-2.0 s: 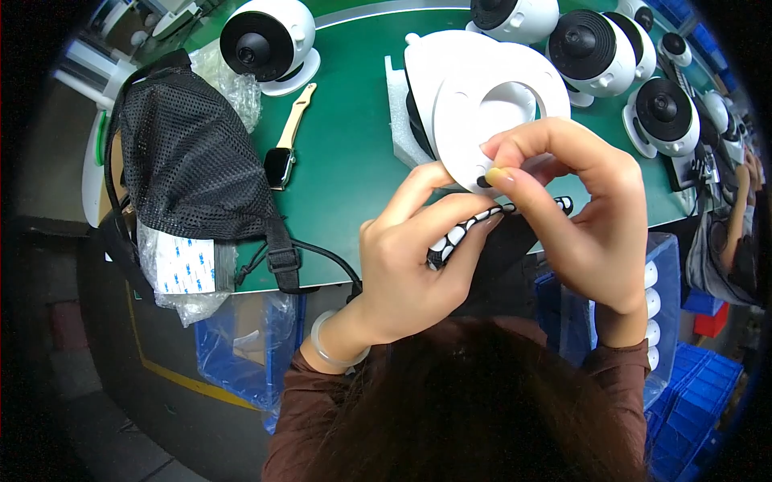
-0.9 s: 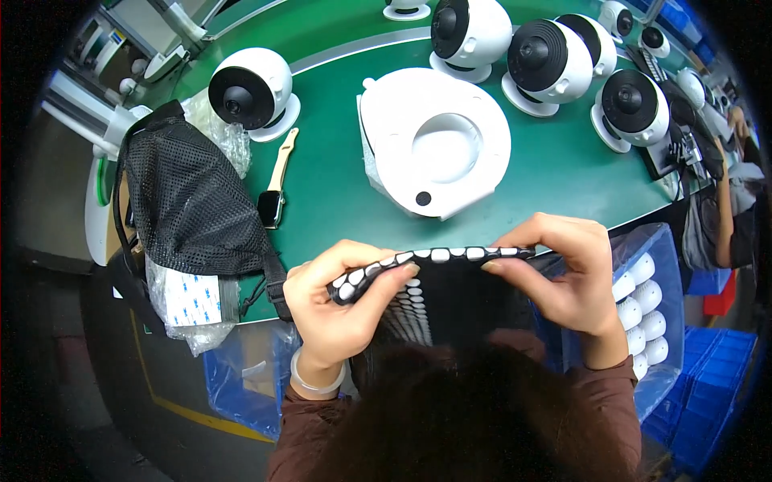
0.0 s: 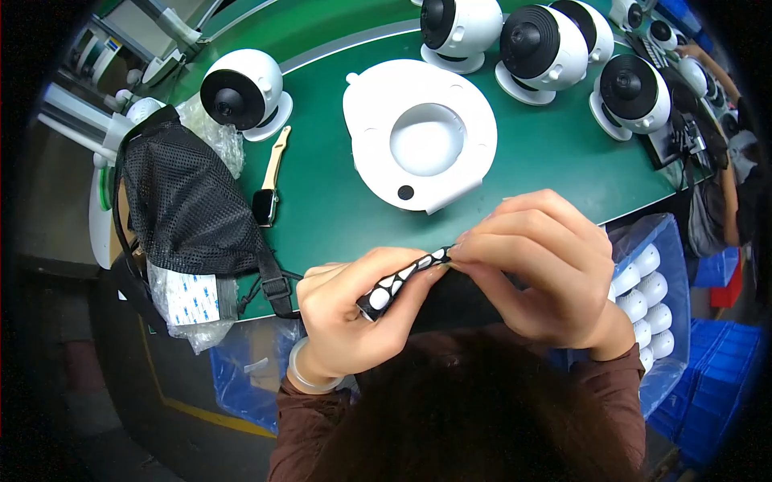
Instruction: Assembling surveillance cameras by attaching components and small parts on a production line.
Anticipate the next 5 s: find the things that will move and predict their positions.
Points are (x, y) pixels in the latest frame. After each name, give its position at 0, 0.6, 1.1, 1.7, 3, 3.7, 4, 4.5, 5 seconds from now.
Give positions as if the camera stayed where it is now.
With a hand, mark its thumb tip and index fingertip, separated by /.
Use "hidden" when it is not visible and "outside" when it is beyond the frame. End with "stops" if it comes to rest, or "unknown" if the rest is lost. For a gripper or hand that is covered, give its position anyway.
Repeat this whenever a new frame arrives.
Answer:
black sheet of adhesive pads, partly used: (428, 275) (445, 246) (444, 244) (429, 248) (412, 259) (422, 267) stops
left hand: (427, 268)/(422, 249) (426, 232)/(423, 213) (423, 232)/(421, 214) (401, 250)/(398, 236) (386, 261)/(386, 238) (400, 253)/(402, 236) stops
right hand: (474, 257)/(477, 244) (509, 150)/(509, 145) (491, 153)/(497, 149) (516, 148)/(517, 141) (468, 247)/(468, 230) (468, 239)/(465, 224) (468, 242)/(464, 231) stops

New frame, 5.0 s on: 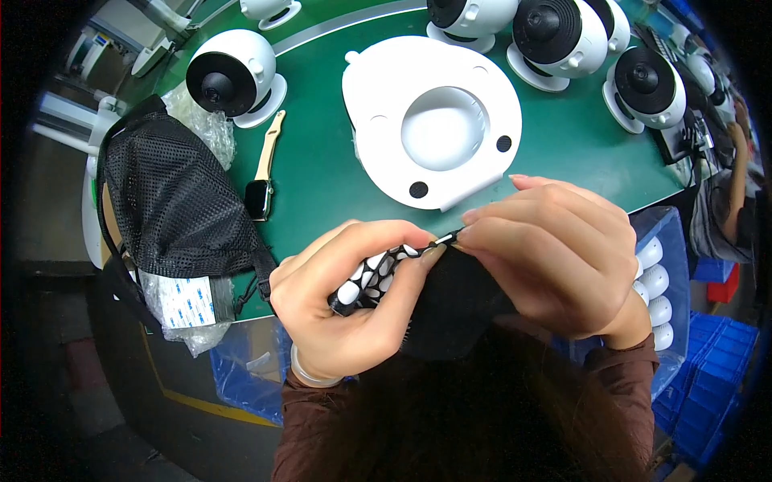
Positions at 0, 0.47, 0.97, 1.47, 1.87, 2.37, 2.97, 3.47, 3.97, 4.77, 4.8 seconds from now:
white spherical camera with ring base: (433, 120) (435, 117) (429, 114) (428, 115) (428, 115) (428, 115) (415, 110) (404, 113) (393, 102) outside outside
black sheet of adhesive pads, partly used: (437, 272) (443, 243) (442, 237) (430, 246) (420, 254) (416, 266) (430, 232) (430, 236) (429, 240) (398, 287) (399, 285)
small round black pad: hidden (528, 98) (488, 76) (484, 78) (483, 76) (483, 76) hidden hidden hidden hidden hidden
left hand: (413, 251)/(411, 235) (409, 234)/(411, 217) (412, 228)/(414, 209) unknown
right hand: (483, 243)/(485, 233) (548, 91)/(548, 77) (507, 71)/(507, 66) (501, 74)/(505, 71) (541, 144)/(529, 106) (484, 235)/(478, 217) (422, 105)/(427, 95) (411, 115)/(419, 105) (365, 137)/(362, 107) (340, 13)/(341, 12) (344, 15)/(345, 15)

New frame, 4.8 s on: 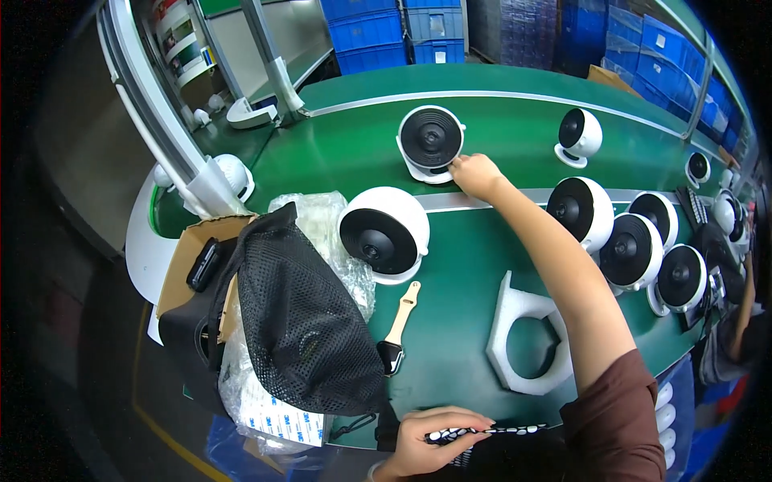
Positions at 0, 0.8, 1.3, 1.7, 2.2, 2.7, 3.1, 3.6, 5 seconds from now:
white spherical camera with ring base: (431, 142) (341, 186) stops
white spherical camera with ring base: (232, 177) (232, 177) (232, 177) (232, 177) (232, 177) (232, 177) (232, 177) (232, 177) (391, 95)
black sheet of adhesive pads, partly used: (495, 441) (499, 411) hidden hidden hidden hidden hidden hidden (509, 429)
large black adhesive sheet with white backing: (193, 337) (170, 354) (181, 339) (177, 336) (192, 329) (188, 339) stops
left hand: (480, 433)/(483, 425) (479, 403)/(484, 388) (516, 421)/(521, 406) (516, 408)/(520, 388) (504, 407)/(505, 389) (501, 398)/(498, 382) (501, 405)/(498, 389) (492, 408)/(487, 394) (469, 439)/(478, 422)
right hand: (460, 176)/(460, 174) (229, 278)/(221, 264) (232, 299)/(248, 285) (251, 272)/(231, 272) (259, 282)/(265, 267) (271, 253)/(271, 242) (249, 234)/(249, 231) (233, 225)/(231, 218) (392, 114)/(399, 42)

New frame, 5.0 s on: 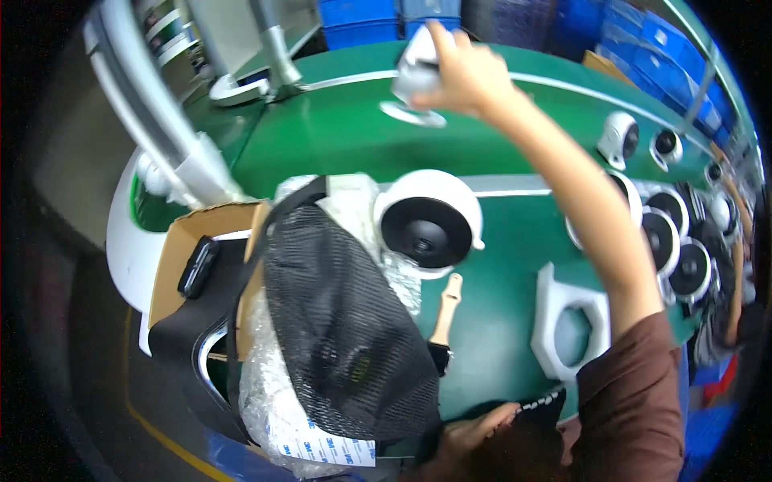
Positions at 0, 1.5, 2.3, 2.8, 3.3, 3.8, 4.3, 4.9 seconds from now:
white spherical camera with ring base: (419, 75) (579, 332) (579, 332) (579, 332) (579, 332) (593, 336) (611, 344) (611, 344)
black sheet of adhesive pads, partly used: (537, 412) (589, 441) (569, 446) (564, 436) (549, 428) (563, 420) (583, 436) (584, 437)
black tweezers: hidden (647, 418) (641, 358) (645, 348) (670, 372) (663, 301) (655, 407) (653, 417)
left hand: (498, 427)/(506, 409) (559, 443)/(570, 438) (565, 433)/(574, 427) (563, 432)/(569, 422) (548, 425)/(556, 418) (560, 403)/(569, 395) (577, 430)/(587, 426) (578, 432)/(588, 426)
right hand: (418, 96)/(432, 20) (614, 432)/(623, 421) (664, 328)/(635, 344) (617, 357)/(619, 351) (642, 381)/(649, 366) (658, 300)/(654, 288) (620, 427)/(634, 410) (614, 434)/(629, 422)

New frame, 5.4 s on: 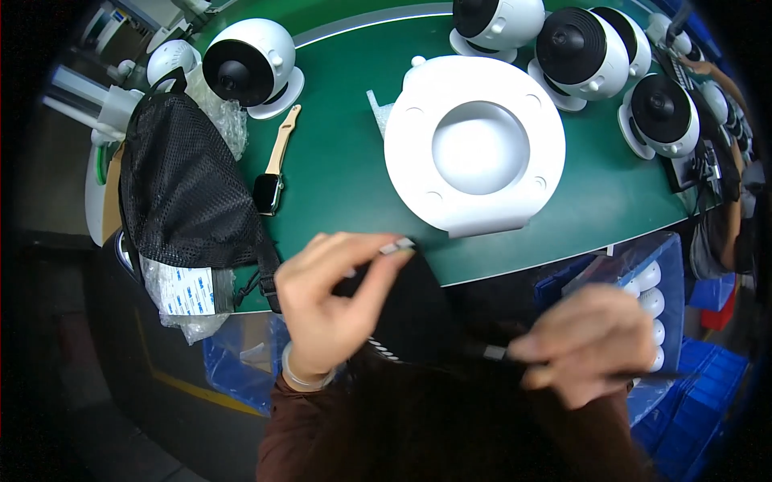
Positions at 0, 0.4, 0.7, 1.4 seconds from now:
white spherical camera with ring base: (474, 143) (494, 134) stops
black sheet of adhesive pads, partly used: (401, 295) (466, 270) stops
small round black pad: (473, 351) (464, 203) (457, 206) (452, 206)
black tweezers: (591, 368) (602, 218) (576, 228) (576, 222)
left hand: (392, 250)/(391, 238) (459, 264)/(459, 245) stops
right hand: (510, 377)/(537, 373) (525, 212)/(562, 200) (518, 227)/(560, 211) (510, 216)/(552, 208)

